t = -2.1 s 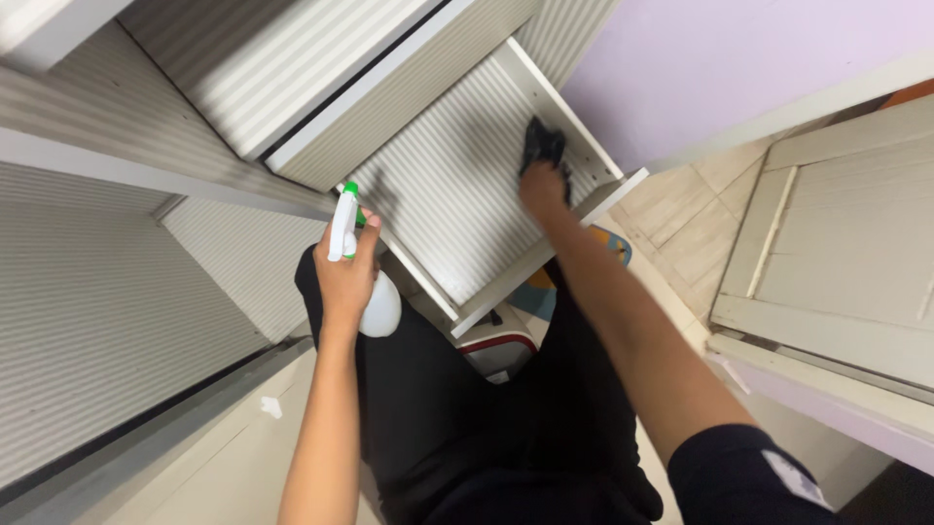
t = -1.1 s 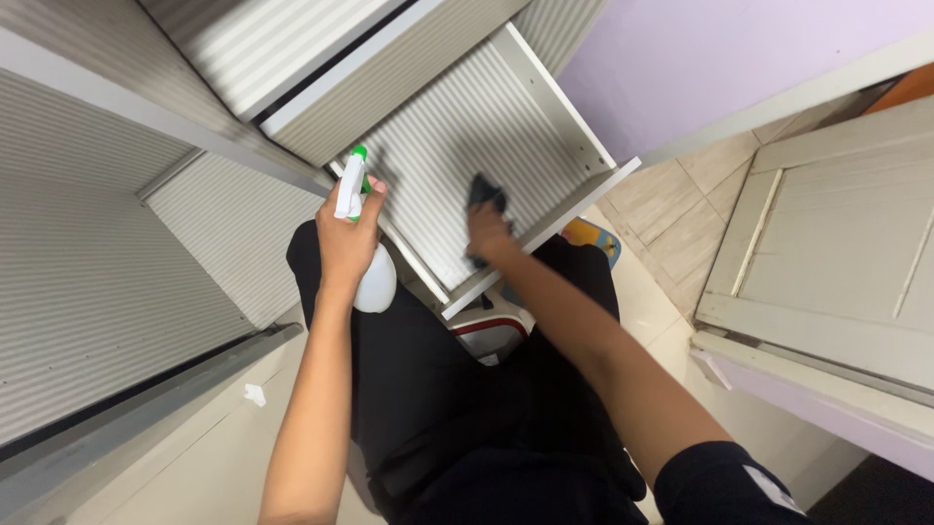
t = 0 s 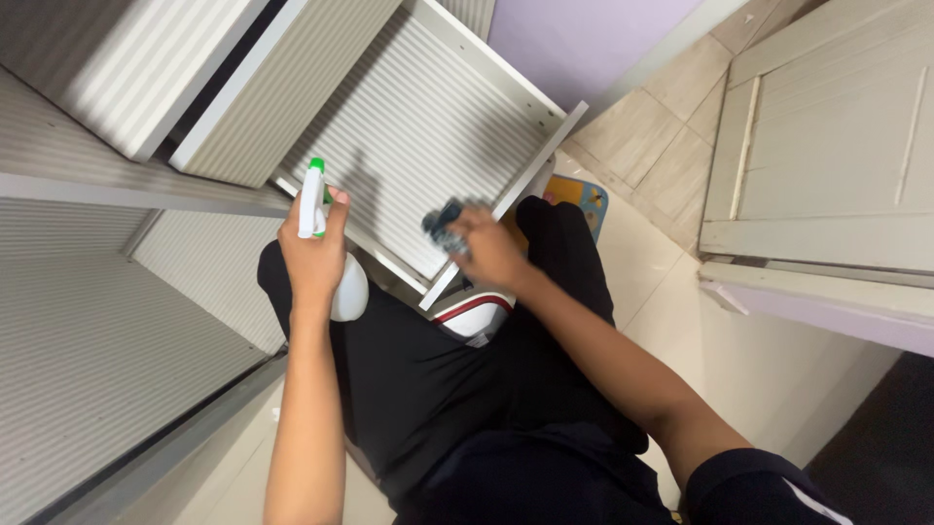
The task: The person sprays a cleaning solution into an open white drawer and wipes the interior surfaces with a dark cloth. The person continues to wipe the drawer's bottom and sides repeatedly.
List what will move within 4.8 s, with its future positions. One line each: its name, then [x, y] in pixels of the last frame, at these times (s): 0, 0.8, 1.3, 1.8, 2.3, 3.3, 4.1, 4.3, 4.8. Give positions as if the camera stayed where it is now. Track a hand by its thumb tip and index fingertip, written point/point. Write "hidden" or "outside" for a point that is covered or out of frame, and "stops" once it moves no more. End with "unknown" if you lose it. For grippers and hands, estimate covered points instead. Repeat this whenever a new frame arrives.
dark checked cloth: [448, 226] [452, 232] [528, 144] [520, 169] [437, 252] [436, 260] [450, 254] [527, 161] [437, 242]
left hand: [344, 194]/[339, 192] [349, 200]/[344, 197] [359, 196]/[350, 195] [361, 196]/[352, 195] [365, 192]/[358, 192] [364, 194]/[356, 195] [361, 195]/[356, 194] [349, 196]/[343, 195] [332, 185]/[328, 186]
right hand: [453, 253]/[449, 226] [476, 257]/[465, 226] [549, 187]/[526, 146] [559, 201]/[520, 168] [463, 276]/[430, 247] [469, 285]/[432, 255] [497, 268]/[457, 245] [534, 203]/[526, 156] [463, 283]/[435, 242]

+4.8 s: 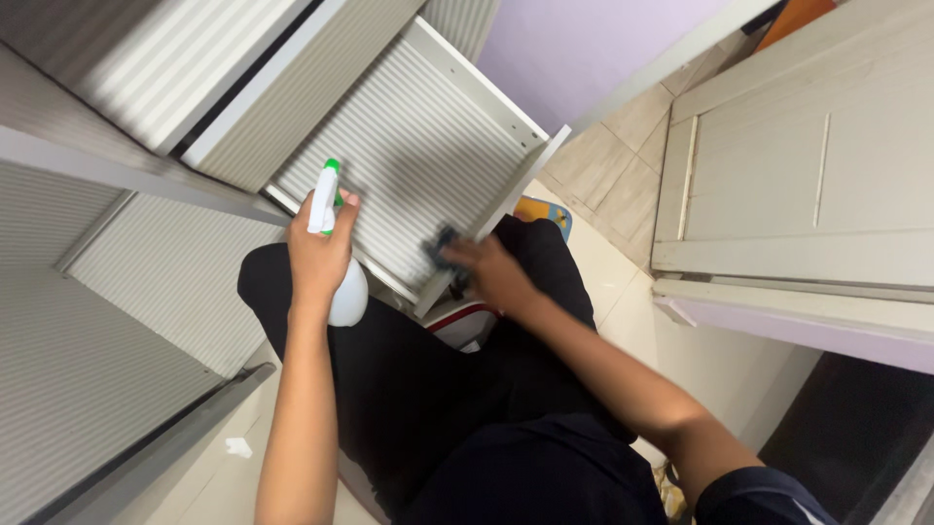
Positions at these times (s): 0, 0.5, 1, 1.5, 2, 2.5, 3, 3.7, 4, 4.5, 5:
white spray bottle with green nozzle: [337, 248] [329, 246] [341, 252] [353, 253] [353, 249] [353, 247] [345, 245] [380, 261] [400, 271] [451, 272] [428, 272]
dark checked cloth: [445, 252] [546, 140] [430, 286] [530, 149] [508, 197] [448, 248] [513, 165] [398, 236] [462, 133] [457, 146] [440, 181]
white drawer with striped bottom: [409, 160] [409, 160] [409, 160] [409, 160] [409, 160] [409, 160] [409, 160] [378, 133] [377, 141] [381, 153] [386, 153]
left hand: [356, 197]/[348, 198] [345, 200]/[346, 196] [363, 201]/[354, 204] [374, 204]/[365, 205] [374, 199]/[364, 197] [373, 195]/[363, 197] [362, 196]/[355, 199] [385, 213]/[377, 208] [399, 228]/[393, 227] [434, 219]/[434, 231] [410, 220]/[411, 224]
right hand: [471, 292]/[444, 252] [577, 159]/[550, 129] [471, 300]/[431, 283] [548, 174]/[530, 142] [532, 214]/[508, 190] [478, 272]/[446, 242] [540, 182]/[512, 149] [423, 257]/[380, 234] [496, 150]/[458, 121] [483, 158]/[454, 133] [474, 200]/[438, 171]

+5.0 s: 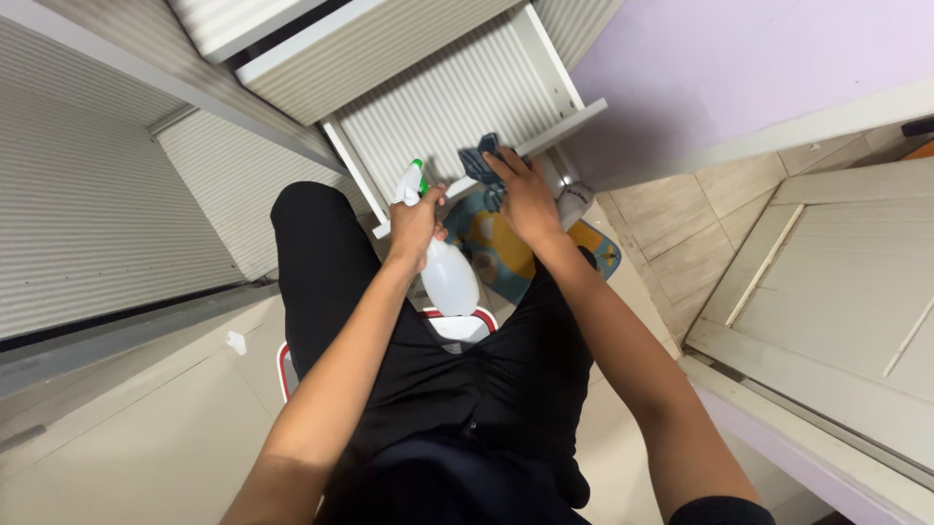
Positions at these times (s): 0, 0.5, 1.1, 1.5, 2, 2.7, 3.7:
white spray bottle with green nozzle: [438, 248] [369, 232] [330, 167] [336, 164] [335, 169] [340, 178] [332, 187]
dark checked cloth: [486, 166] [526, 175] [391, 174] [425, 95] [516, 90] [497, 139] [427, 217]
white drawer with striped bottom: [445, 120] [458, 134] [470, 144] stops
left hand: [440, 192]/[441, 195] [416, 170]/[399, 187] [348, 129]/[342, 128] [359, 131]/[353, 127] [355, 135]/[351, 131] [365, 142]/[359, 133] [356, 149]/[353, 141]
right hand: [512, 198]/[488, 156] [539, 183]/[541, 149] [419, 188]/[399, 177] [432, 128]/[425, 104] [491, 126]/[501, 104] [488, 179]/[486, 135] [431, 256]/[434, 240]

